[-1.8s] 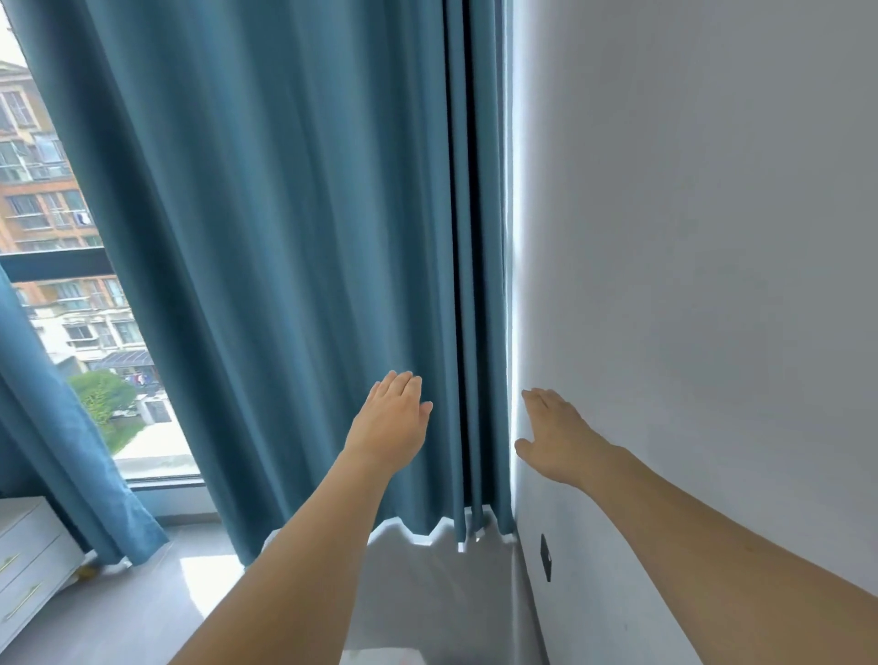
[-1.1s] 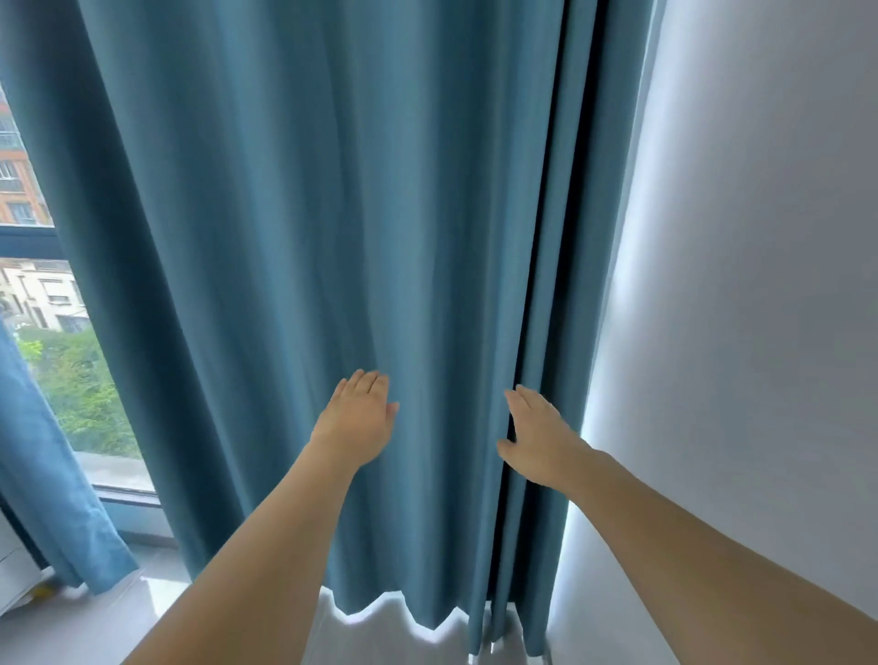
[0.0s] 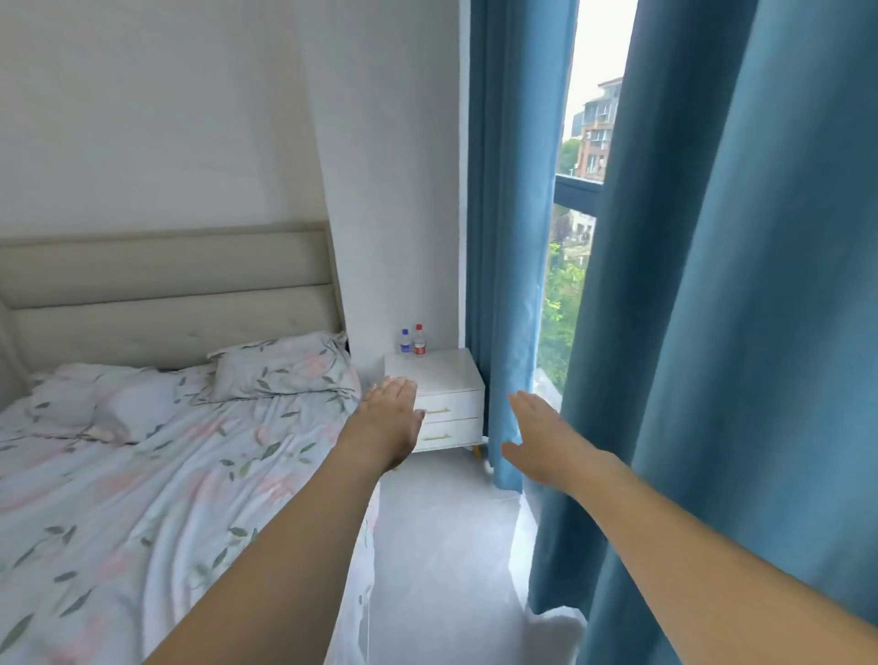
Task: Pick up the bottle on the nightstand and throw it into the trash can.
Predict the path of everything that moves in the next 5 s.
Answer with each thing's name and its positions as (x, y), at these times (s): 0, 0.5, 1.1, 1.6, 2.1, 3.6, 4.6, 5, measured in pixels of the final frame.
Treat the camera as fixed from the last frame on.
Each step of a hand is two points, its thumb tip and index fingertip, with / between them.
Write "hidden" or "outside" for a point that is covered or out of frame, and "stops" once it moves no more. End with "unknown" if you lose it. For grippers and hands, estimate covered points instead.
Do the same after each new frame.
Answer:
blue-capped plastic bottle: (406, 343) (406, 343) (406, 343) (406, 343) (406, 343) (364, 281) (289, 337) (393, 405)
red-capped plastic bottle: (420, 341) (420, 341) (420, 341) (420, 341) (420, 341) (384, 283) (295, 326) (363, 391)
left hand: (418, 407)/(411, 377) (373, 314)/(367, 300) (380, 256)/(375, 249) (381, 254)/(376, 248) (391, 277)/(389, 276) (361, 268)/(355, 267) (286, 311)/(267, 313) (392, 366)/(381, 375)
right hand: (505, 437)/(510, 394) (430, 326)/(430, 297) (433, 272)/(433, 258) (419, 263)/(420, 251) (421, 282)/(423, 276) (381, 268)/(378, 267) (284, 304)/(272, 296) (356, 359)/(338, 358)

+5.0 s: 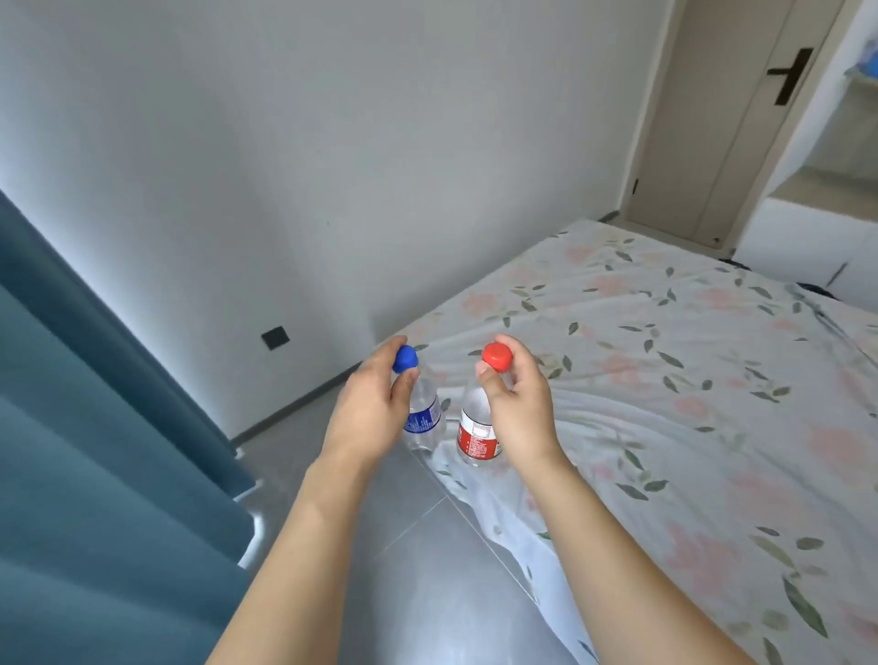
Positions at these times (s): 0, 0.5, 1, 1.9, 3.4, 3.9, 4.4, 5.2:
blue-capped plastic bottle: (418, 402) (254, 378) (236, 285) (212, 183) (396, 106) (460, 87) (516, 75) (585, 74)
red-capped plastic bottle: (481, 410) (326, 364) (284, 271) (247, 174) (401, 114) (470, 91) (520, 79) (592, 66)
left hand: (409, 366)/(403, 337) (217, 342)/(205, 314) (210, 247)/(199, 227) (190, 151)/(186, 138) (390, 79)/(398, 71) (458, 62)/(466, 53) (513, 52)/(521, 44) (587, 51)/(595, 44)
right hand: (480, 363)/(489, 335) (303, 312)/(310, 284) (266, 222)/(270, 202) (234, 138)/(237, 124) (402, 83)/(413, 74) (474, 62)/(485, 54) (526, 51)/(537, 43) (600, 39)/(612, 32)

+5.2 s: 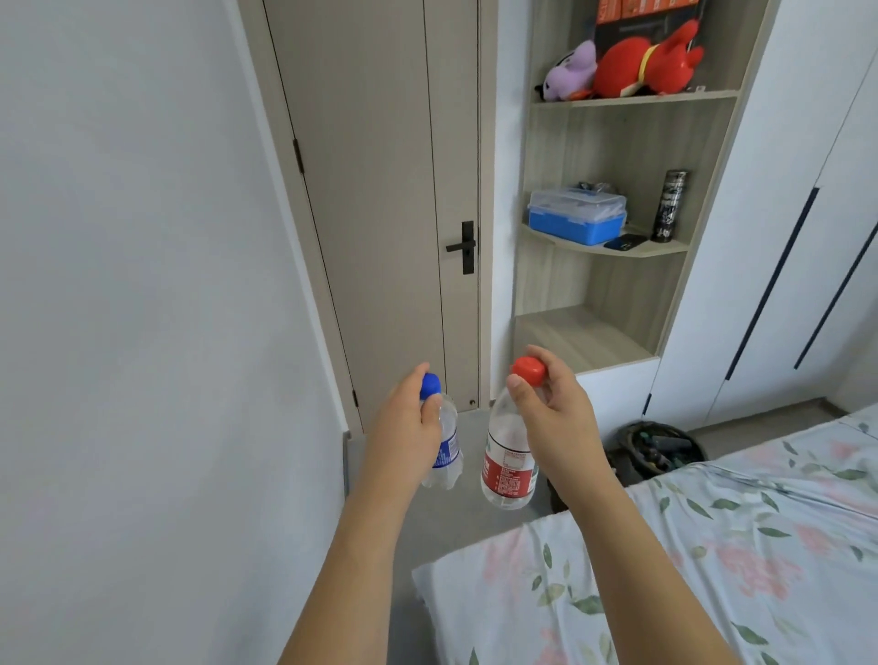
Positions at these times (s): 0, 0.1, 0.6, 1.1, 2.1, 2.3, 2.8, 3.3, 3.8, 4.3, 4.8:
blue-capped plastic bottle: (442, 436) (442, 408) (428, 346) (430, 282) (466, 241) (484, 247) (575, 245) (639, 258) (658, 365) (639, 417) (654, 413)
red-capped plastic bottle: (513, 441) (506, 414) (485, 356) (475, 293) (493, 243) (514, 250) (610, 254) (666, 265) (677, 384) (657, 435) (665, 430)
left hand: (429, 392)/(422, 358) (430, 364)/(425, 335) (419, 315)/(418, 295) (426, 258)/(428, 243) (470, 224)/(478, 214) (490, 231)/(498, 221) (584, 231)/(596, 223) (652, 247)/(662, 243) (668, 355)/(671, 353) (650, 406)/(649, 402) (658, 403)/(657, 399)
right hand: (514, 374)/(524, 342) (511, 353)/(522, 323) (488, 313)/(499, 293) (482, 260)/(490, 244) (503, 220)/(516, 211) (526, 228)/(539, 221) (625, 234)/(639, 228) (682, 258)/(693, 252) (688, 374)/(699, 376) (668, 425)/(679, 431) (668, 429)/(677, 431)

